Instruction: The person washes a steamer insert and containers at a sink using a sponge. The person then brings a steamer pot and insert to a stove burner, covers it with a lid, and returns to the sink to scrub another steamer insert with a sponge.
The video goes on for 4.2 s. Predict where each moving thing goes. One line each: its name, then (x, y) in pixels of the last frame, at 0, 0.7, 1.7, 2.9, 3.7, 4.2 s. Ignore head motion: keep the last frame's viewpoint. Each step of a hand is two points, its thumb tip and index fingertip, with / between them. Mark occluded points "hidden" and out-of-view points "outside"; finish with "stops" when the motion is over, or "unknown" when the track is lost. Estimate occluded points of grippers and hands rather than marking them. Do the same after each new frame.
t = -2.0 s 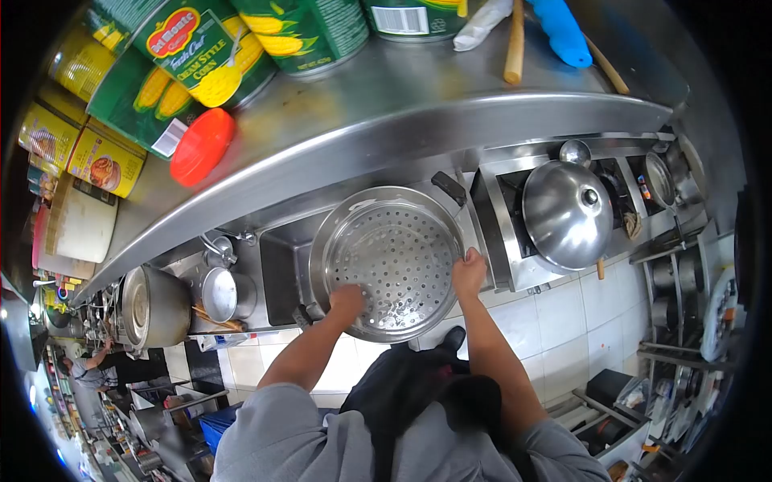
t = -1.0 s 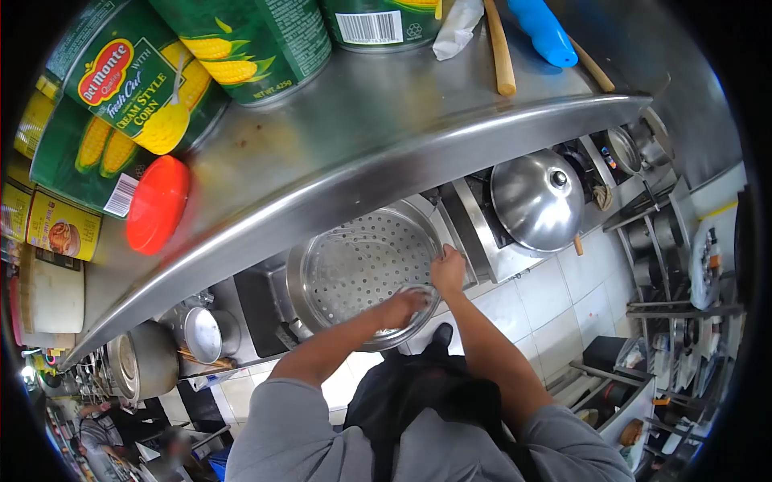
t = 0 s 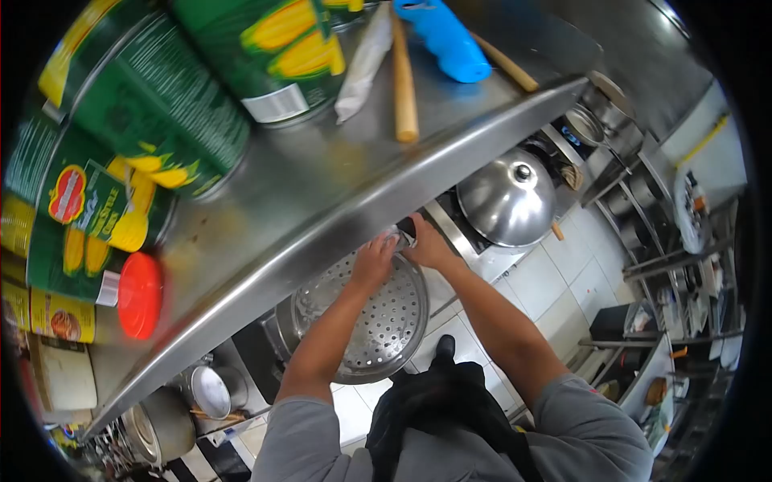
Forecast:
perforated steel steamer insert: (359, 313) (377, 320) (361, 290) stops
soapy scouring sponge: (388, 241) hidden (219, 384) (214, 397) (327, 308) (316, 317)
left hand: (388, 250)/(391, 234) (295, 283)/(290, 269) (221, 390)/(208, 378) (185, 399)/(198, 382) (318, 307)/(327, 315) (332, 324)/(324, 309)
right hand: (406, 242)/(409, 210) (421, 250)/(424, 242) (287, 326)/(279, 318) (200, 389)/(200, 382) (344, 304)/(348, 299) (319, 312)/(312, 313)

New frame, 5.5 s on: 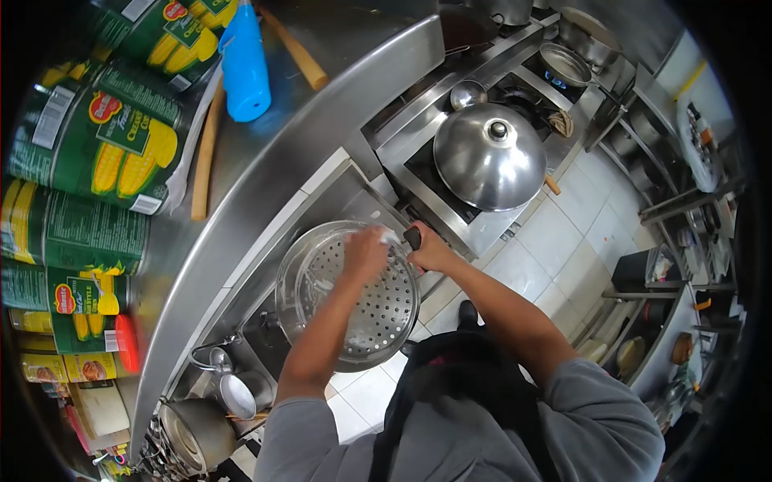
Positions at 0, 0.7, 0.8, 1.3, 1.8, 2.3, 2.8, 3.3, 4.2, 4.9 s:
perforated steel steamer insert: (349, 295) (344, 307) (347, 307) (356, 313) (360, 288) (328, 323) stops
soapy scouring sponge: (384, 236) (367, 232) (317, 239) (275, 302) (282, 322) (240, 396) (240, 396) (240, 396) hidden hidden
left hand: (388, 242)/(384, 231) (370, 243)/(365, 229) (327, 244)/(318, 233) (283, 290)/(275, 286) (285, 327)/(274, 317) (237, 367)/(233, 361) (256, 349)/(258, 345) (241, 377)/(250, 368) (216, 375)/(216, 368) (248, 354)/(250, 345)
right hand: (410, 256)/(408, 233) (413, 274)/(420, 261) (414, 278)/(420, 265) (420, 269)/(423, 257) (423, 237)/(426, 228) (297, 306)/(287, 301) (257, 341)/(258, 347) (241, 345)/(241, 347) (245, 348)/(248, 350) (248, 359)/(253, 359)

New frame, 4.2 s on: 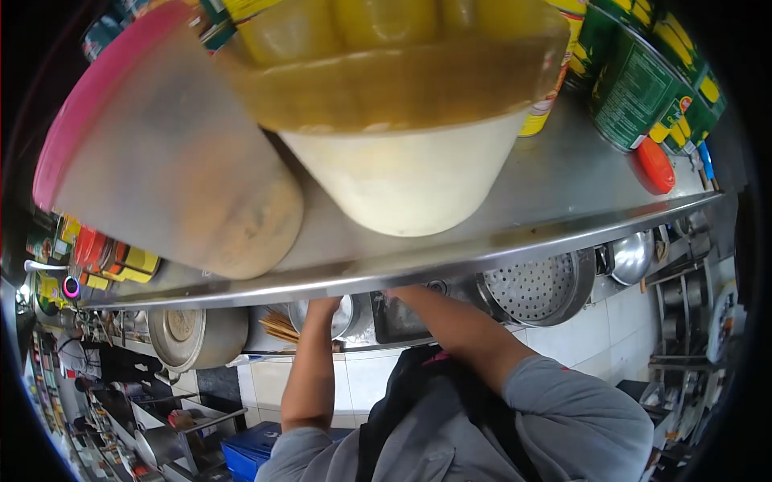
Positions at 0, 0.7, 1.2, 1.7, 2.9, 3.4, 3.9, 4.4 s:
left hand: (349, 266)/(348, 258) (367, 267)/(381, 259) (377, 270)/(386, 266) (352, 239)/(363, 235) (613, 326)/(609, 325) (700, 344)/(697, 344) (697, 375)/(694, 376) (695, 376)/(691, 377)
right hand: (371, 259)/(369, 264) (395, 271)/(387, 275) (407, 288)/(409, 286) (462, 326)/(458, 318) (661, 369)/(658, 368) (682, 390)/(680, 389) (694, 395)/(692, 395) (695, 402)/(691, 408)

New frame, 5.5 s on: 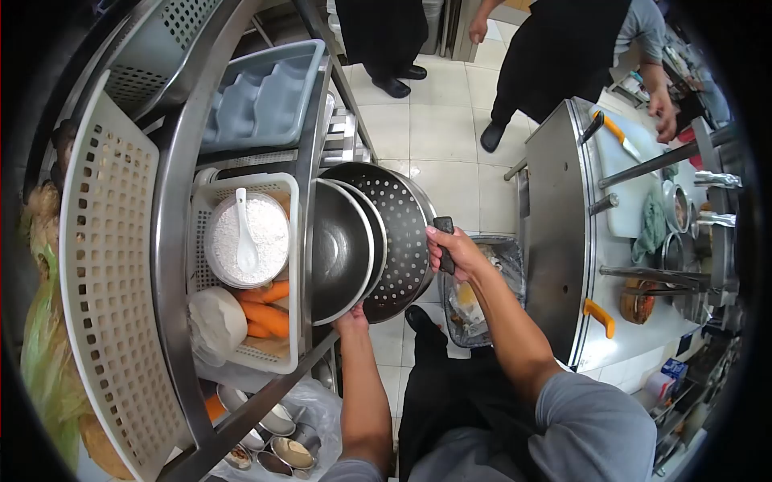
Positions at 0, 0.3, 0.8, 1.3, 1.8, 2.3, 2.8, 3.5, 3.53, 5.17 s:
perforated steel steamer insert: (386, 241) (388, 230) (451, 201) (496, 322) (435, 478) outside outside outside stops
stack of dark round pans: (340, 251) (343, 245) (323, 255) (332, 299) stops
left hand: (335, 286)/(335, 281) (335, 285)/(338, 280) (321, 290)/(322, 284) (384, 327)/(386, 318) outside outside outside outside outside outside
right hand: (427, 224)/(439, 242) (411, 213)/(427, 231) (500, 226)/(509, 238) (573, 382)/(585, 373) outside unknown

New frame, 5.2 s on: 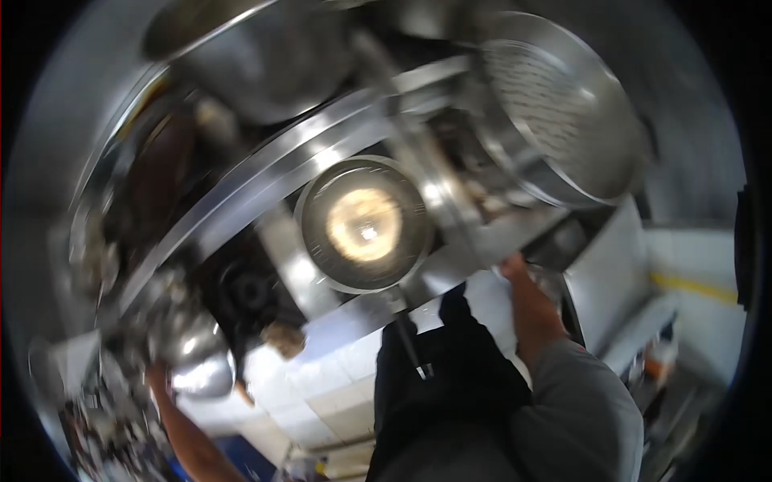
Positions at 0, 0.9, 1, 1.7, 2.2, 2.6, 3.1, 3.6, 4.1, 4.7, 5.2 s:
domed steel lid: (191, 352) (196, 354) (203, 338) (179, 358) (205, 389) (595, 124) (577, 100) (573, 100) (568, 99) (586, 109) (586, 105)
left hand: (160, 354)/(160, 358) (166, 339)/(159, 340) (194, 336)/(182, 330) (150, 386)/(133, 369) (152, 481)/(128, 465) unknown
right hand: (506, 247)/(504, 242) (448, 373)/(444, 372) (429, 375)/(428, 373) outside (398, 473)/(395, 470) (433, 463)/(432, 460) (414, 474)/(413, 471) (431, 470)/(428, 468) (426, 477)/(424, 473) (441, 463)/(438, 461) (458, 432)/(456, 431)

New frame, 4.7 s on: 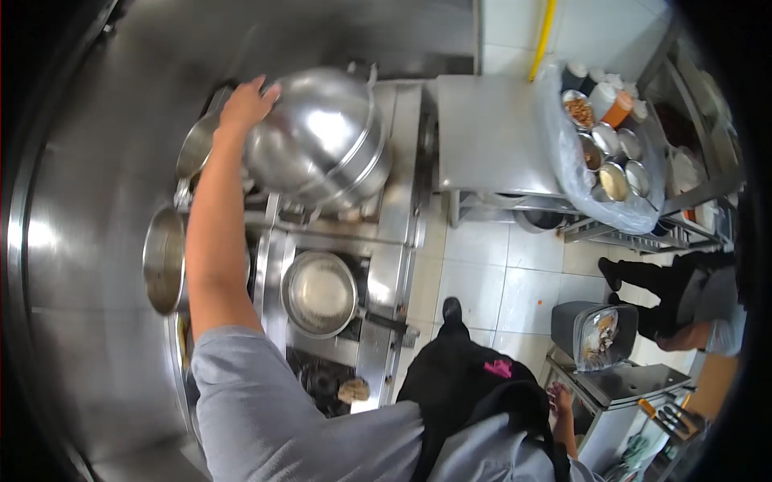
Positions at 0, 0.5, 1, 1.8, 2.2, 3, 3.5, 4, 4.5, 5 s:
left hand: (277, 89)/(262, 80) (359, 426)/(356, 416) outside outside outside outside outside outside outside outside
right hand: (555, 381)/(553, 381) (545, 347)/(544, 346) (470, 377)/(469, 371) outside outside outside outside outside outside outside

